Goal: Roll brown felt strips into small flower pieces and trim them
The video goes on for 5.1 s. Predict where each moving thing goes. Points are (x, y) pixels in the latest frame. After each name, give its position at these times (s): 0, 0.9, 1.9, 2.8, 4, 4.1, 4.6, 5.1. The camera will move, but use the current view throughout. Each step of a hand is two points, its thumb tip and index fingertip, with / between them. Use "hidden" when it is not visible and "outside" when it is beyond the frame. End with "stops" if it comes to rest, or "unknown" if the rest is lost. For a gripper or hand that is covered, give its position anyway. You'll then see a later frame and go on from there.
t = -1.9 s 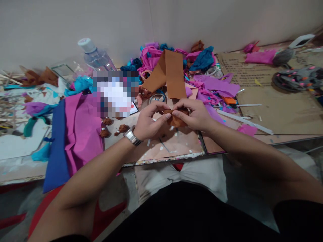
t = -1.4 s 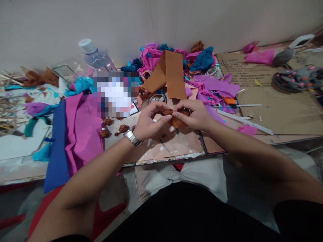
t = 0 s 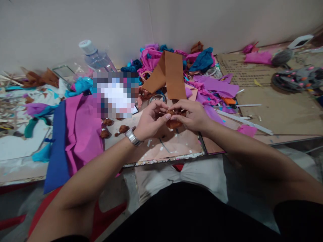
small brown felt piece: (175, 120) (172, 117) (171, 117) (170, 106) (170, 113) stops
left hand: (172, 117)/(167, 109) (169, 114)/(169, 109) (171, 114)/(169, 107) (162, 105)/(160, 110) (168, 111)/(168, 107) (169, 112)/(167, 107) (171, 116)/(168, 110) (169, 112)/(170, 107)
right hand: (170, 119)/(168, 111) (172, 115)/(174, 111) (172, 116)/(166, 109) (174, 111)/(175, 102) (172, 114)/(173, 111) (171, 115)/(173, 111) (170, 117)/(170, 110) (171, 117)/(173, 108)

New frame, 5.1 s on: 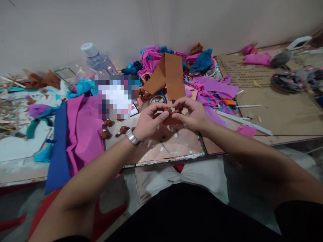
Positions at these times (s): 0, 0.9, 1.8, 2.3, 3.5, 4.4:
small brown felt piece: (170, 114) (171, 116) (172, 108) (171, 112) (170, 115) (170, 117)
left hand: (169, 113)/(170, 108) (165, 110)/(169, 108) (164, 106)/(164, 113) (172, 117)/(169, 107) (164, 109)/(165, 104) (167, 112)/(168, 106)
right hand: (171, 118)/(173, 109) (173, 117)/(167, 108) (177, 110)/(175, 101) (171, 118)/(169, 109) (174, 112)/(172, 111) (172, 114)/(175, 114)

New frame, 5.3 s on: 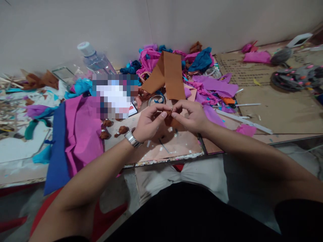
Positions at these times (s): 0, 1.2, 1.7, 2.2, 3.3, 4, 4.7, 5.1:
small brown felt piece: (171, 117) (173, 120) (174, 121) (174, 120) (169, 106) (169, 108) (169, 114) (169, 114)
left hand: (168, 114)/(170, 109) (168, 116)/(169, 104) (168, 117)/(171, 111) (168, 115)/(171, 112) (160, 106)/(161, 105) (165, 111)/(163, 105) (171, 117)/(171, 112) (169, 118)/(172, 110)
right hand: (172, 114)/(173, 114) (172, 112)/(172, 113) (170, 113)/(176, 112) (171, 110)/(176, 109) (175, 108)/(179, 113) (167, 112)/(166, 104) (173, 113)/(174, 113) (171, 114)/(173, 112)

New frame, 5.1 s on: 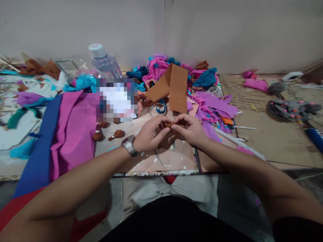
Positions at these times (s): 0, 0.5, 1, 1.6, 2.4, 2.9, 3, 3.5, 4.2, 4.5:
left hand: (169, 130)/(172, 123) (170, 132)/(174, 125) (168, 124)/(168, 122) (165, 121)/(165, 116) (166, 122)/(168, 118) (167, 124)/(168, 120) (168, 126)/(169, 123) (169, 128)/(171, 123) (167, 127)/(168, 123) (167, 127)/(167, 123)
right hand: (171, 127)/(174, 124) (169, 131)/(172, 122) (178, 122)/(175, 118) (179, 124)/(177, 119) (178, 132)/(177, 132) (171, 132)/(175, 119) (171, 130)/(174, 122) (172, 128)/(174, 128) (171, 127)/(173, 124) (173, 124)/(175, 124)

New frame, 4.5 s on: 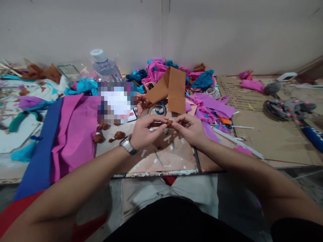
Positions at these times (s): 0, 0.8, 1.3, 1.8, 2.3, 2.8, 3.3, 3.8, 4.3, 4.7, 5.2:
small brown felt piece: (170, 124) (172, 124) (172, 126) (170, 129) (172, 128) (169, 128) (169, 129) (168, 129) (165, 128) (163, 127) (160, 126)
right hand: (172, 124)/(174, 124) (170, 128)/(169, 121) (169, 131)/(169, 122) (169, 135)/(167, 128) (169, 132)/(169, 128) (169, 130)/(171, 128) (169, 133)/(167, 127) (170, 130)/(170, 129) (167, 128)/(169, 132) (172, 133)/(167, 131) (171, 132)/(167, 131)

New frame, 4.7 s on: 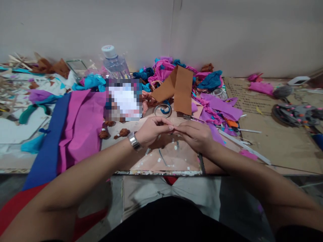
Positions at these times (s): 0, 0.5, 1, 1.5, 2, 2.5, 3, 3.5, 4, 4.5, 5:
small brown felt piece: (169, 126) (166, 125) (168, 129) (169, 133) (173, 125) (173, 125) (174, 126) (170, 119) (166, 114) (160, 108) (175, 132)
thin white tape roll: (163, 111) (163, 111) (163, 111) (163, 111) (163, 111) (163, 111) (163, 111) (163, 111) (163, 111) (174, 111) (177, 118)
left hand: (175, 128)/(171, 126) (176, 130)/(173, 122) (175, 133)/(175, 128) (175, 139)/(181, 129) (178, 132)/(178, 128) (178, 133)/(176, 132) (178, 135)/(175, 134) (176, 126)/(174, 125) (173, 120)/(171, 120) (167, 113)/(166, 110) (177, 136)/(176, 135)
right hand: (178, 133)/(173, 131) (176, 132)/(172, 130) (173, 133)/(175, 137) (176, 140)/(178, 138) (175, 133)/(180, 133) (172, 134)/(175, 141) (173, 136)/(173, 142) (170, 135)/(166, 124) (169, 130)/(166, 123) (178, 122)/(177, 122) (183, 123)/(177, 125)

